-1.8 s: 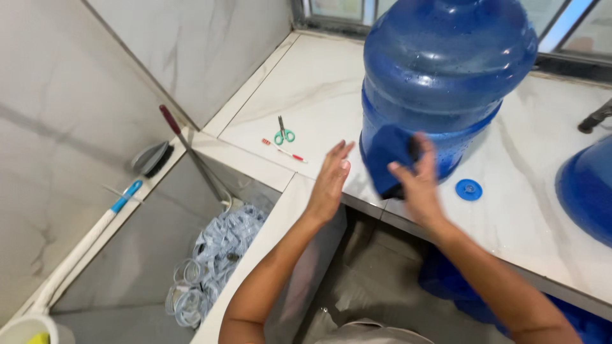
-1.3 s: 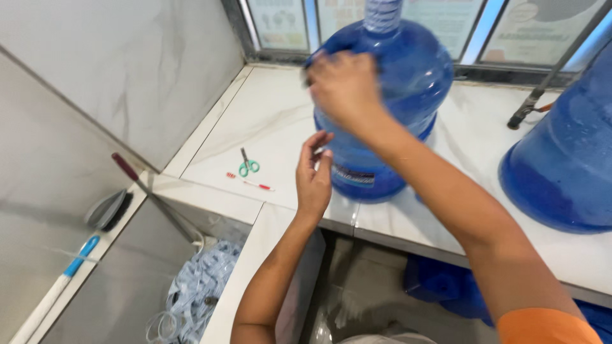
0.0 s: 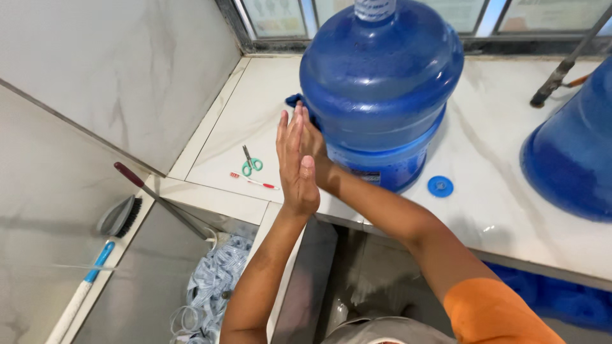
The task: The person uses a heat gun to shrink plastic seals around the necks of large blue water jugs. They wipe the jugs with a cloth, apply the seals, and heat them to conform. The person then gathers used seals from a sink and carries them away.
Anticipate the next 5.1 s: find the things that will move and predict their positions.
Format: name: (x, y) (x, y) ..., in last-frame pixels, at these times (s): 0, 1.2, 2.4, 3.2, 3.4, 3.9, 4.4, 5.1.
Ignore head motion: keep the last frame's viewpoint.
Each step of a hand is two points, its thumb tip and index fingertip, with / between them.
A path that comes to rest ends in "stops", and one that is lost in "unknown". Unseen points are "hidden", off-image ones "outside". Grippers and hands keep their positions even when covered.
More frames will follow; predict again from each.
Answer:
dark blue cloth with black trim: (298, 103) (359, 170) outside outside outside outside outside (570, 185)
left hand: (306, 157)/(300, 118) (309, 168)/(307, 146) (449, 193)/(460, 181) (550, 99)/(556, 77) (551, 86)/(556, 62) outside outside (560, 100)/(554, 75)
right hand: (304, 148)/(297, 130) (348, 188)/(341, 172) outside (579, 56)/outside (568, 38)/(603, 12) outside outside (534, 195)/(537, 176)

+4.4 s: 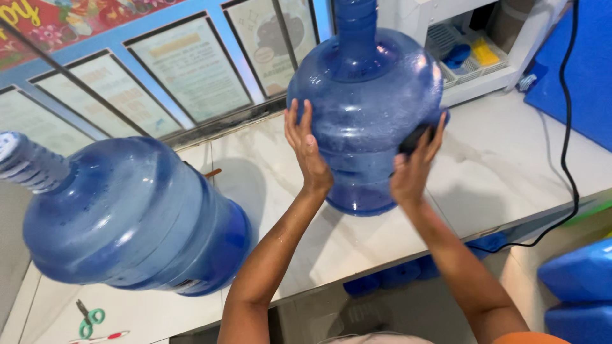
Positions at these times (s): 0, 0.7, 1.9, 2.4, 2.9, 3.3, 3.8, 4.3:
dark blue cloth with black trim: (422, 137) (358, 193) (333, 188) (321, 208) (419, 221) (458, 190) (465, 189) (466, 187)
left hand: (309, 136)/(307, 102) (292, 154)/(292, 131) (278, 206)/(292, 180) (278, 191)/(291, 180) (311, 130)/(313, 119) (328, 114)/(328, 100) (333, 110)/(332, 106) (319, 108)/(322, 102)
right hand: (404, 159)/(429, 127) (347, 208)/(339, 195) (319, 201)/(319, 184) (314, 224)/(310, 206) (401, 237)/(396, 218) (431, 197)/(435, 179) (434, 193)/(440, 176) (435, 190)/(440, 172)

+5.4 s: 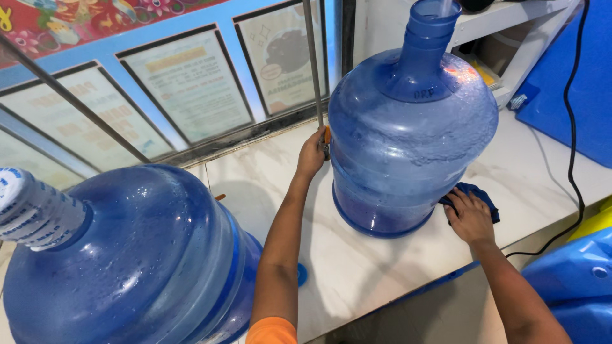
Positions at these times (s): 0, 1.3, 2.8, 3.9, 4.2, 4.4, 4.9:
left hand: (320, 141)/(326, 121) (347, 132)/(346, 121) (340, 139)/(340, 133) (349, 131)/(349, 118) (344, 134)/(340, 120) (342, 131)/(343, 123) (343, 138)/(342, 128)

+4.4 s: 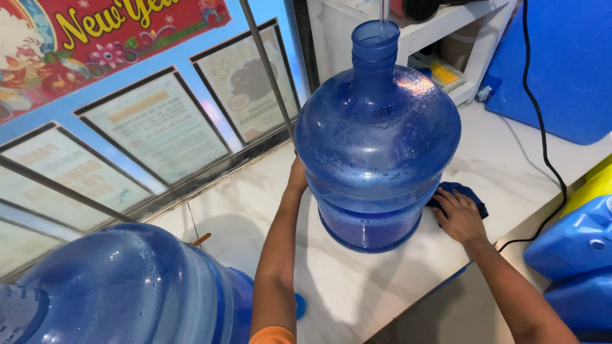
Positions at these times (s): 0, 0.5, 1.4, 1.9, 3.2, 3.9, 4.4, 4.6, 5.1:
dark blue cloth with black trim: (460, 198) (459, 198) (440, 175) (442, 180) stops
round blue jug cap: (298, 306) (298, 306) (298, 306) (301, 274) (406, 21) (381, 32) (375, 24) (386, 21) (386, 21)
white shrink seal with blue print: hidden hidden hidden hidden hidden hidden (392, 89) (425, 75) (279, 34)
left hand: (319, 149)/(319, 140) (321, 155)/(319, 145) (276, 226)/(271, 217) (276, 268)/(262, 258) (341, 54)/(331, 33) (345, 46)/(326, 40) (351, 34)/(327, 10) (431, 75)/(420, 68) (262, 50)/(262, 58)
right hand: (433, 208)/(433, 192) (432, 209)/(432, 191) (415, 189)/(411, 173) (401, 171)/(392, 160) (393, 100)/(390, 95) (375, 68)/(374, 59) (402, 86)/(394, 87) (445, 82)/(432, 71) (420, 0)/outside

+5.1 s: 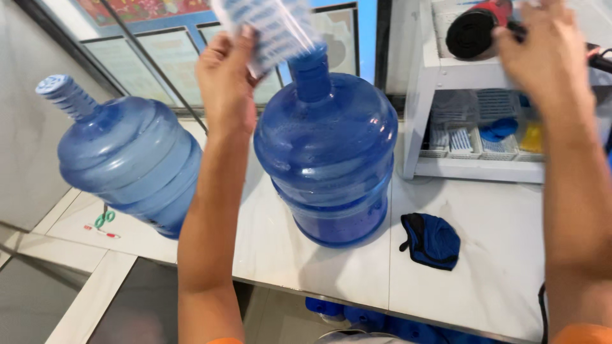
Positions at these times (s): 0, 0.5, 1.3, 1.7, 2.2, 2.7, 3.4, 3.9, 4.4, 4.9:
white shrink seal with blue print: (270, 29) (274, 26) (285, 22) (296, 17) (311, 30) (295, 27) (313, 54) (311, 61) stops
red and black heat gun: (488, 27) (485, 26) (548, 32) (522, 51) (525, 53) (524, 52) (535, 54) (493, 56) (517, 42) (499, 84)
left hand: (243, 37)/(249, 43) (265, 25)/(268, 37) (318, 40)/(292, 23) (306, 23)/(291, 4) (308, 34)/(311, 32) (322, 64)/(303, 42) (342, 82)/(310, 53) (346, 80)/(304, 53) (342, 84)/(316, 45) (326, 95)/(305, 54)
right hand: (506, 39)/(525, 14) (488, 56)/(519, 39) (538, 35)/(522, 34) (513, 73)/(493, 63) (533, 72)/(501, 74) (524, 83)/(493, 77) (540, 97)/(521, 89) (503, 115)/(489, 114) (527, 83)/(499, 96) (507, 124)/(481, 124)

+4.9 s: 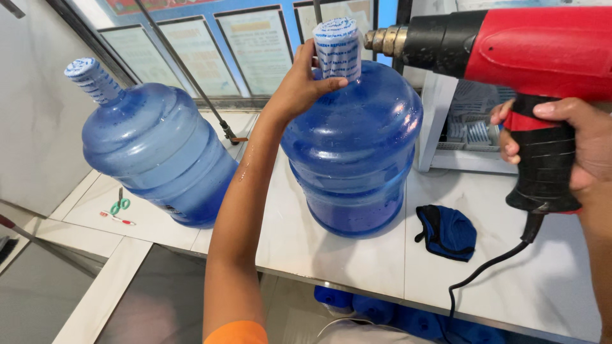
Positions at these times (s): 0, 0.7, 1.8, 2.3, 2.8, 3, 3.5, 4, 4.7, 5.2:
red and black heat gun: (535, 67) (538, 83) (534, 86) (534, 2) outside outside hidden hidden hidden hidden
left hand: (346, 83)/(326, 42) (306, 34)/(311, 32) (330, 24)/(333, 4) (329, 36)/(332, 29) (427, 110)/(434, 88) (497, 208)/(513, 193) (477, 319)/(486, 315) (239, 299)/(242, 290) outside outside
right hand: (536, 111)/(507, 112) (525, 135)/(498, 132) (523, 122)/(498, 108) (513, 31)/(527, 17) (501, 155)/(513, 130) (542, 293)/(552, 272) outside (285, 281)/(279, 275) (67, 335)/(67, 336) (77, 314)/(81, 318)

